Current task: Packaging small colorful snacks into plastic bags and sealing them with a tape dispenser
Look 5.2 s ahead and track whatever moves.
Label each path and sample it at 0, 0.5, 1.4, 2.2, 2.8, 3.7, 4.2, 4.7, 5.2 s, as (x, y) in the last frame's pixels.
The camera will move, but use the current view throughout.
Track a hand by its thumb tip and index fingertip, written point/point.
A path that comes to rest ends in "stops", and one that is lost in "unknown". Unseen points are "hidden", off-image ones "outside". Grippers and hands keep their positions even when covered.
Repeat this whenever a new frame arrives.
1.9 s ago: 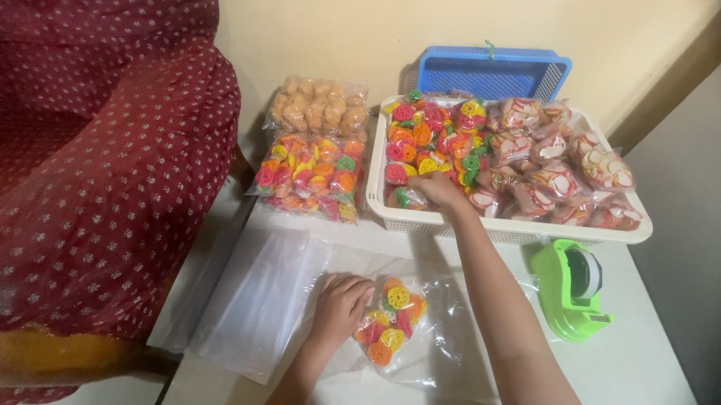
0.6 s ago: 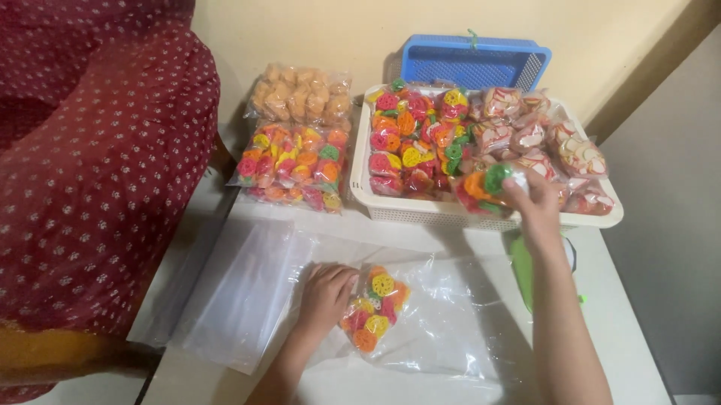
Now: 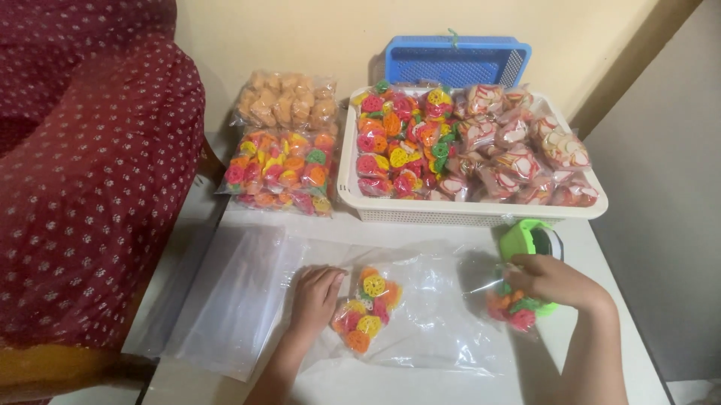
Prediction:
green, orange and pink snack packet: (510, 303) (437, 302) (400, 338) stops
mostly orange snack packet: (436, 104) (436, 104) (436, 104) (436, 104) (436, 104) (436, 104) (434, 95) (455, 101) (520, 220)
right hand: (506, 272)/(521, 286) (446, 280)/(433, 271) (415, 314)/(402, 296) (496, 263)/(490, 274) (411, 188)/(409, 190) (407, 131)/(423, 103) (406, 118)/(421, 95) (444, 121)/(443, 100) (527, 212)/(520, 208)

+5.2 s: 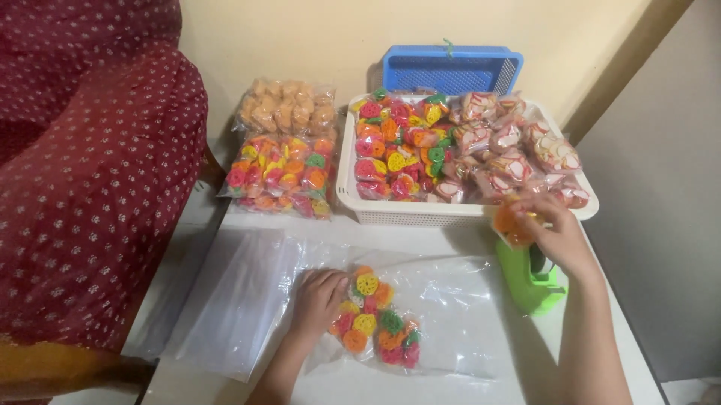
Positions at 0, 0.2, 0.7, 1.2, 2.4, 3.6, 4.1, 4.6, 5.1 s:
large clear plastic bag: (397, 315) (397, 315) (400, 314) (402, 314) (411, 303) (412, 307) (406, 303) stops
mostly orange snack packet: (514, 222) (532, 271) (493, 296) (494, 291) (466, 276) (421, 267) stops
left hand: (343, 280)/(349, 278) (341, 280)/(346, 279) (340, 280)/(347, 278) (353, 281)/(358, 282) (365, 279)/(370, 274) stops
right hand: (520, 214)/(513, 211) (525, 252)/(518, 262) (487, 286)/(477, 297) (491, 280)/(474, 287) (474, 272)/(458, 257) (499, 245)/(486, 241) (376, 184)/(376, 156) (361, 191)/(358, 160) (371, 161)/(372, 147)

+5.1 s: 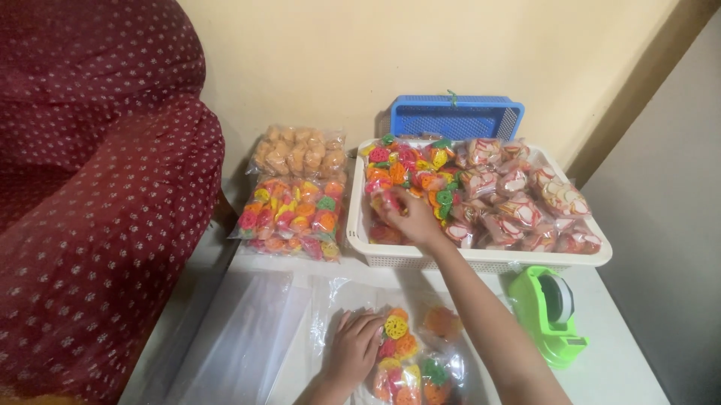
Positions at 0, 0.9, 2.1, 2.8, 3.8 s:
large clear plastic bag: (419, 351) (425, 355) (422, 348) (455, 358) (441, 361)
orange, yellow and pink snack packet: (397, 381) (397, 381) (397, 381) (397, 381) (384, 373)
pink, yellow and orange snack packet: (386, 204) (574, 366) (451, 334) (499, 360) (511, 385)
left hand: (379, 332)/(387, 319) (373, 325)/(380, 319) (379, 322)/(386, 313) (419, 313)/(431, 301) (343, 313)/(351, 301)
right hand: (383, 208)/(383, 193) (568, 340)/(559, 354) (456, 339)/(456, 320) (497, 384)/(500, 359) (383, 382)/(361, 336)

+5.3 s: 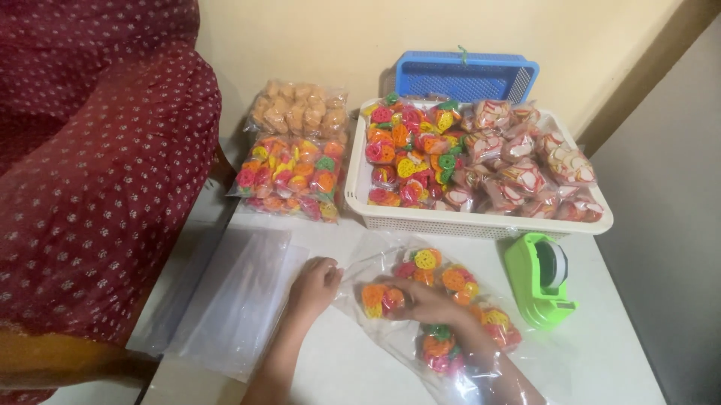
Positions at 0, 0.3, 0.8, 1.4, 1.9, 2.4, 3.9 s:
orange, yellow and pink snack packet: (381, 300) (387, 298) (374, 287) (358, 287) stops
left hand: (341, 271)/(335, 268) (345, 280)/(339, 282) (377, 291)/(383, 275) (380, 294)/(381, 272) (376, 289)/(377, 277) (370, 286)/(375, 278) (364, 283)/(368, 274)
right hand: (382, 316)/(375, 285) (386, 317)/(382, 283) (365, 305)/(360, 280) (369, 304)/(367, 263) (367, 300)/(357, 280) (367, 309)/(358, 286) (382, 300)/(362, 281)

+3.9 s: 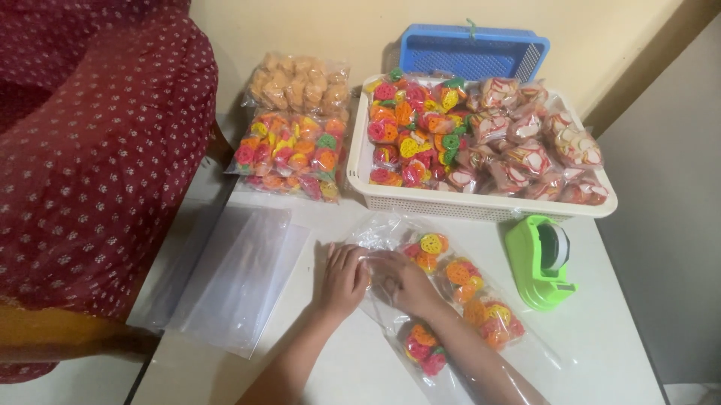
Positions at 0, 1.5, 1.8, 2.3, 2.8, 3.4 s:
snack packet with yellow wheel on top: (425, 251) (392, 270) (389, 270) (386, 272) (384, 272) (381, 264)
right hand: (382, 279)/(362, 261) (375, 273)/(388, 252) (374, 274)/(406, 233) (385, 261)/(396, 255) (381, 266)/(386, 257) (376, 276)/(388, 259)

